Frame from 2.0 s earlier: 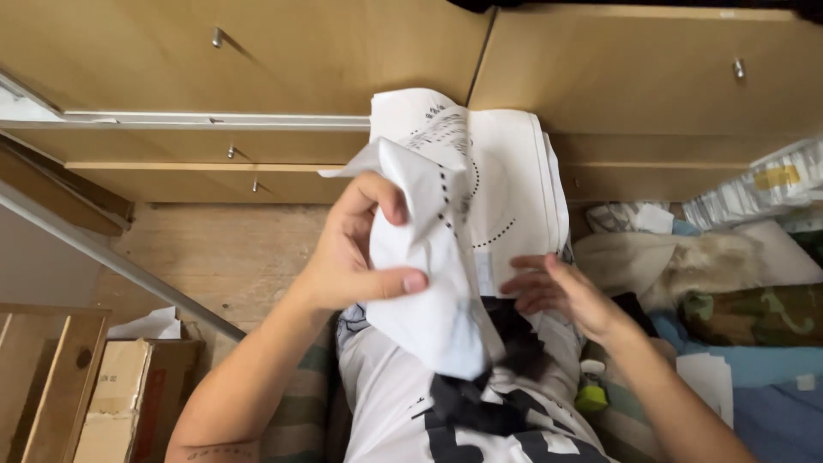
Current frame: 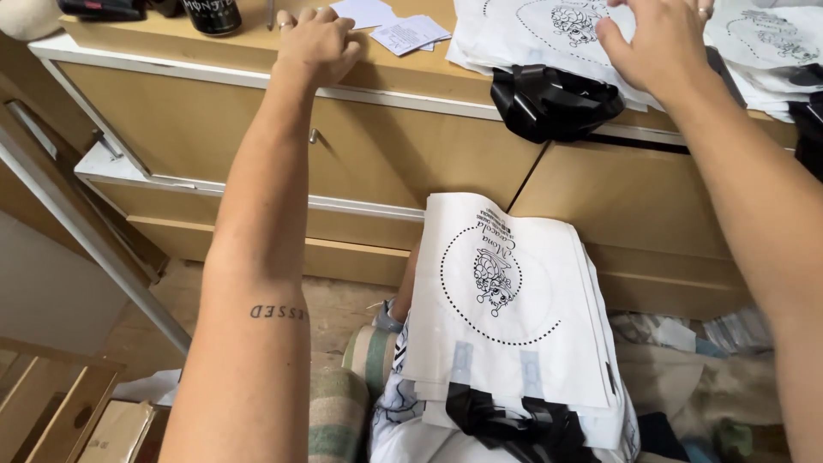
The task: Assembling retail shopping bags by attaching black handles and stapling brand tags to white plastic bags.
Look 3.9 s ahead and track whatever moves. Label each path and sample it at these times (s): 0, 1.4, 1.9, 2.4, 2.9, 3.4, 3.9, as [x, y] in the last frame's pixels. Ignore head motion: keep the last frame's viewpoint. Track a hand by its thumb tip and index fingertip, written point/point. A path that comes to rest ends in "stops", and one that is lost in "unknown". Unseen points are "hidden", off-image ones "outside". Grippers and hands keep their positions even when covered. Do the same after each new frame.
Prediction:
small printed paper brand tag: hidden hidden [534, 274] [534, 311] [522, 330] [526, 326] [525, 395]
right hand: [603, 26]/[610, 9] [687, 199]/[673, 172] [535, 255]/[529, 244] [534, 297]/[534, 279] [553, 359]/[550, 336] [528, 384]/[525, 375] [534, 371]/[532, 378]

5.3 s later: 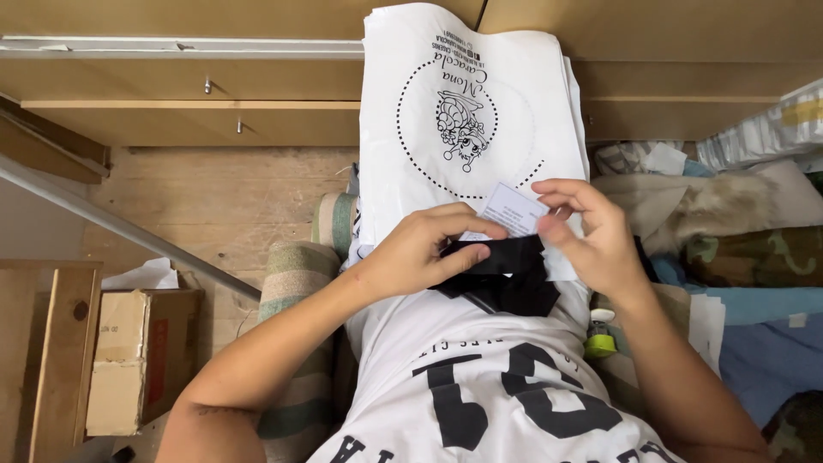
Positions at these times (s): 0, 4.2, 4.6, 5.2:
small printed paper brand tag: [512, 212] [510, 237] [490, 202] [493, 191]
right hand: [537, 218]/[534, 185] [528, 197]/[523, 184] [513, 174]/[509, 160] [509, 164]/[508, 155]

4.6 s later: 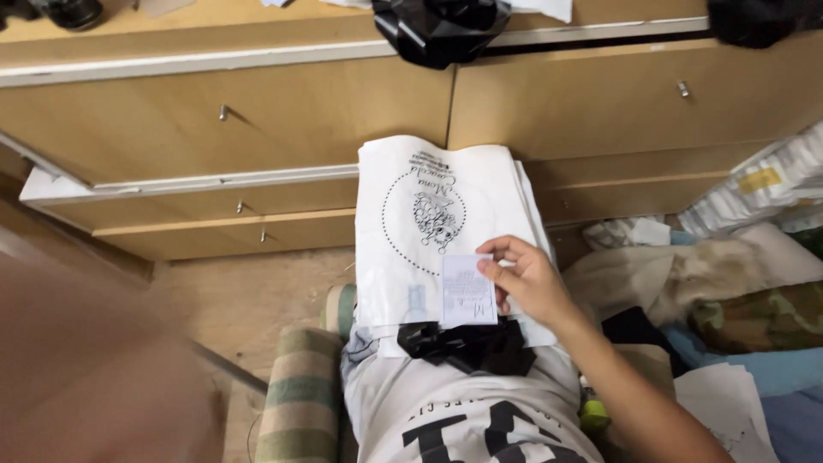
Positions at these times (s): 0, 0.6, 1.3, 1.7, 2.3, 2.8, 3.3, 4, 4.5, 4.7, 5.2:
small printed paper brand tag: [468, 289] [474, 280] [489, 303] [480, 314] [482, 336] [488, 332] [482, 323] [485, 316] [470, 315] [468, 315] [474, 299]
left hand: [240, 266]/[205, 177] [445, 327]/[442, 302] [448, 285]/[448, 286] [448, 284]/[452, 278] [450, 299]/[455, 302] [456, 300]/[461, 292] [451, 298]/[466, 285] [436, 297]/[454, 285] [453, 302]/[455, 301] stops
right hand: [483, 265]/[481, 253] [484, 256]/[483, 248] [492, 268]/[490, 257] [490, 306]/[482, 286] [494, 320]/[491, 314] [503, 319]/[491, 317] [497, 311]/[490, 308] [503, 300]/[497, 296] [483, 308]/[478, 291] [481, 336]/[475, 313] [487, 304]/[491, 314]

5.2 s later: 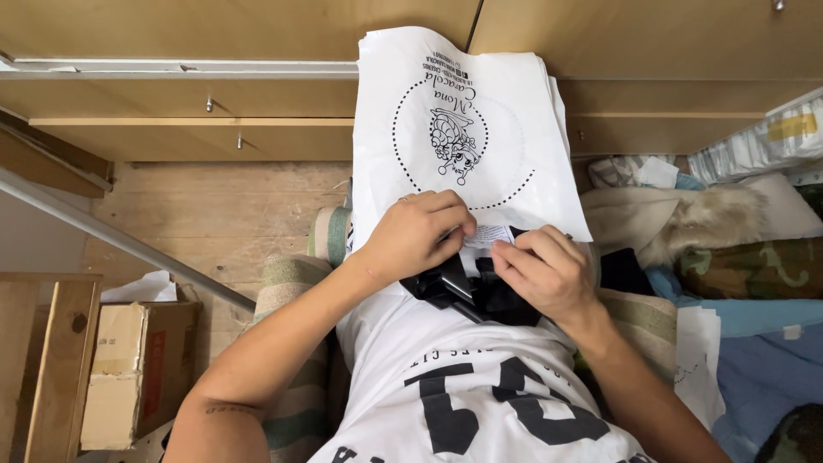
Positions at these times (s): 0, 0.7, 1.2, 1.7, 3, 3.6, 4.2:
small printed paper brand tag: [490, 237] hidden hidden hidden hidden [493, 228] [476, 225]
left hand: [462, 231]/[463, 234] [474, 275]/[480, 258] [469, 268]/[472, 257] [462, 209]/[468, 210] [410, 99]/[417, 104] [456, 131]/[459, 137] [524, 299]/[530, 288]
right hand: [499, 241]/[503, 253] [499, 250]/[504, 244] [523, 269]/[523, 250] [539, 237]/[529, 232] [547, 314]/[538, 303] [533, 338]/[525, 297] [491, 264]/[474, 255]

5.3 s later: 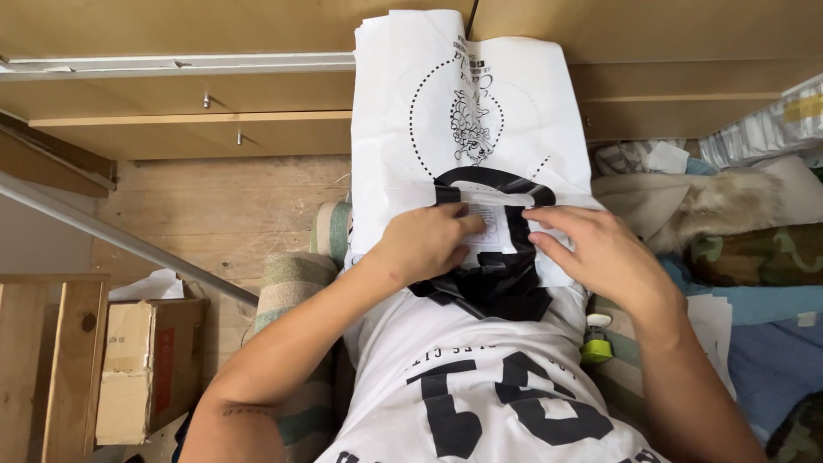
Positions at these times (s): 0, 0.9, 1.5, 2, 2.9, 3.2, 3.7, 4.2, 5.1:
lime green and white stapler: [597, 341] [597, 341] [630, 335] [518, 345] [525, 289] [530, 287] [527, 290] stops
left hand: [460, 251]/[477, 228] [460, 233]/[477, 208] [465, 231]/[472, 227] [462, 232]/[473, 233] [497, 225]/[492, 228] [489, 209]/[477, 226] [500, 228]/[486, 232] [506, 242]/[509, 221] [509, 235]/[520, 234]
right hand: [537, 236]/[526, 216] [590, 368]/[584, 310] [648, 372]/[638, 310] [559, 310]/[527, 270] [543, 247]/[515, 244] [552, 248]/[516, 242] [547, 253]/[517, 242] [538, 265]/[520, 239] [544, 270]/[528, 233]

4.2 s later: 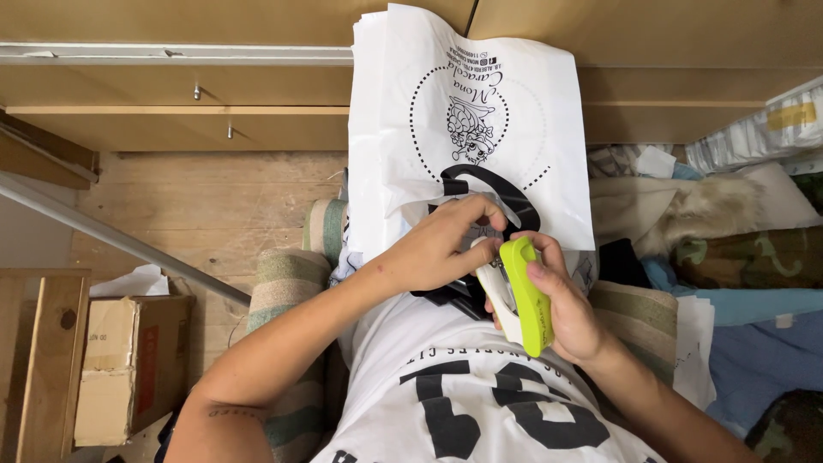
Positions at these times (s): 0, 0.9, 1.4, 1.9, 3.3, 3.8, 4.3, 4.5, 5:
small printed paper brand tag: [484, 233] hidden hidden hidden [481, 239] [489, 234] [494, 221] stops
lime green and white stapler: [517, 295] [519, 293] [516, 296] [517, 295] [538, 279] [530, 272] [527, 260] stops
left hand: [502, 243]/[504, 222] [505, 235]/[515, 235] [507, 235]/[518, 237] [509, 237]/[520, 237] [454, 246]/[468, 235] [472, 233]/[474, 239] [485, 236]/[477, 243] [486, 237]/[476, 243] [483, 235]/[483, 238]
right hand: [532, 266]/[514, 240] [539, 271]/[522, 234] [530, 277]/[522, 238] [533, 276]/[525, 239] [551, 255]/[528, 244] [542, 244]/[519, 246] [537, 235]/[527, 246] stops

